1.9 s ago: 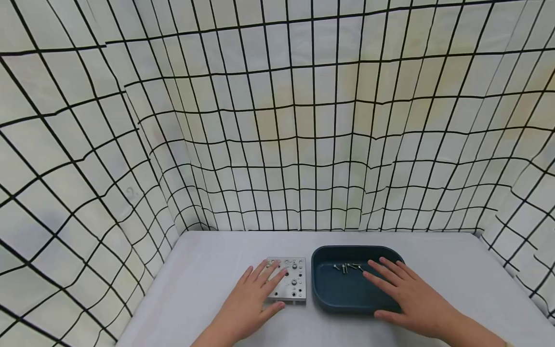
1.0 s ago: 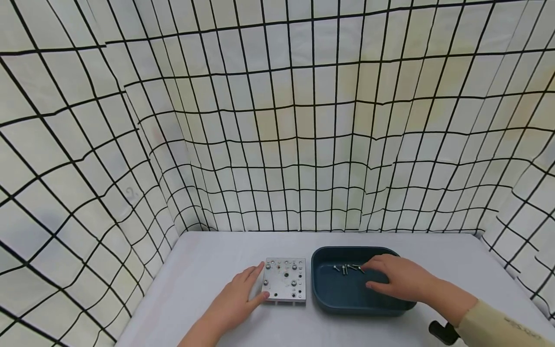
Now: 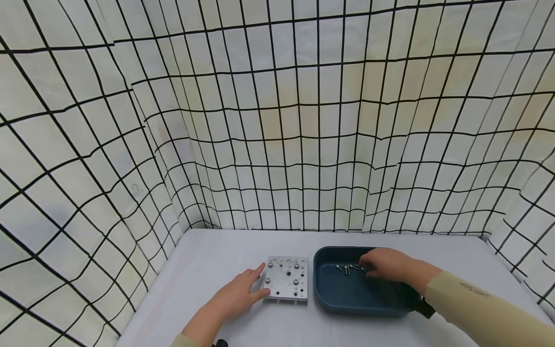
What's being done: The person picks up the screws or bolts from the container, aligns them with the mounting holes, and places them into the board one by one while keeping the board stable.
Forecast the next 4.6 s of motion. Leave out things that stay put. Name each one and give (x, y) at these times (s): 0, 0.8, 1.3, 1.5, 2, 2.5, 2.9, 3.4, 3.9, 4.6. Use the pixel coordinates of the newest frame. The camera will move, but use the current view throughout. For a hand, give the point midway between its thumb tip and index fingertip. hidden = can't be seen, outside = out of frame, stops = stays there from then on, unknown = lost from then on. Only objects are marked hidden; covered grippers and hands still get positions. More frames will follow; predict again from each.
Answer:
small silver screw: (360, 268) (360, 268) (360, 268) (360, 268) (359, 268) (358, 268) (355, 267) (353, 265) (345, 263) (324, 263)
right hand: (352, 272) (354, 269) (352, 271) (353, 273) (355, 273) (355, 271) (351, 270) (343, 265) (336, 262) (313, 261)

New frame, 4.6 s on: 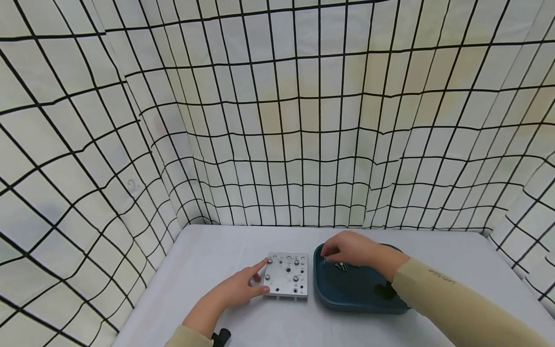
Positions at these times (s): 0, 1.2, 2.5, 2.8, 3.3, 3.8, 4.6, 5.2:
small silver screw: (324, 260) (285, 277) (276, 288) stops
right hand: (313, 259) (274, 276) (265, 290) (265, 290) (277, 270) (315, 260) (329, 266) (325, 267)

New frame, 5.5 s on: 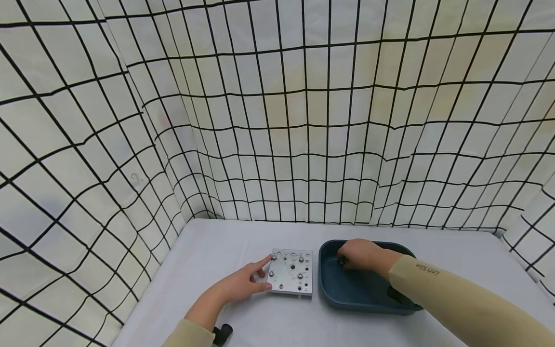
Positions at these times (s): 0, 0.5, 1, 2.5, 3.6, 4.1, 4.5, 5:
small silver screw: (343, 262) (343, 261) (343, 260) (326, 252) (284, 254) stops
right hand: (331, 265) (331, 265) (332, 263) (312, 249) (273, 252) (272, 256) stops

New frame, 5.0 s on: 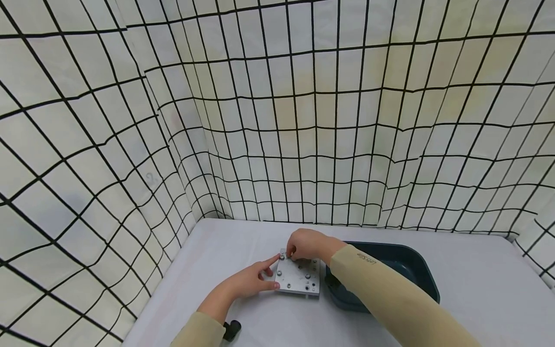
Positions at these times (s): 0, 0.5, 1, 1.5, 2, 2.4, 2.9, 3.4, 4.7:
right hand: (280, 257) (280, 253) (300, 246) (338, 254) (353, 260) (358, 264) (363, 265) (363, 268) (357, 258)

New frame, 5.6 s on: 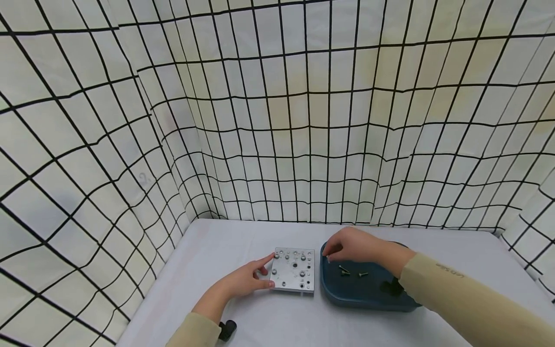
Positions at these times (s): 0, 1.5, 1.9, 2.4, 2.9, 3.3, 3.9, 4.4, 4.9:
small silver screw: (328, 259) (301, 283) stops
right hand: (314, 258) (290, 285) (290, 286) (289, 280) (307, 265) (337, 265) (347, 274) stops

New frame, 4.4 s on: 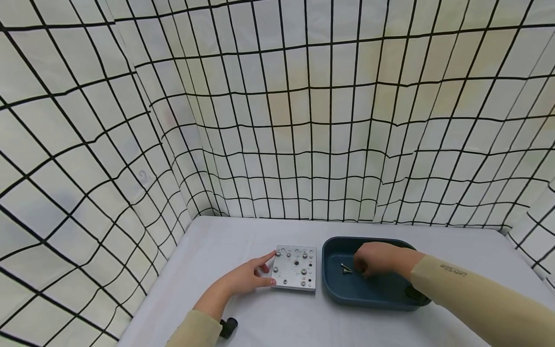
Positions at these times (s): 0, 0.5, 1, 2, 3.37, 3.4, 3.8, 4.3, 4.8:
small silver screw: (362, 273) (360, 270) (356, 262) (318, 241) (283, 245) stops
right hand: (349, 274) (348, 271) (344, 260) (307, 240) (273, 244) (273, 244) (273, 247) (272, 249) (276, 245)

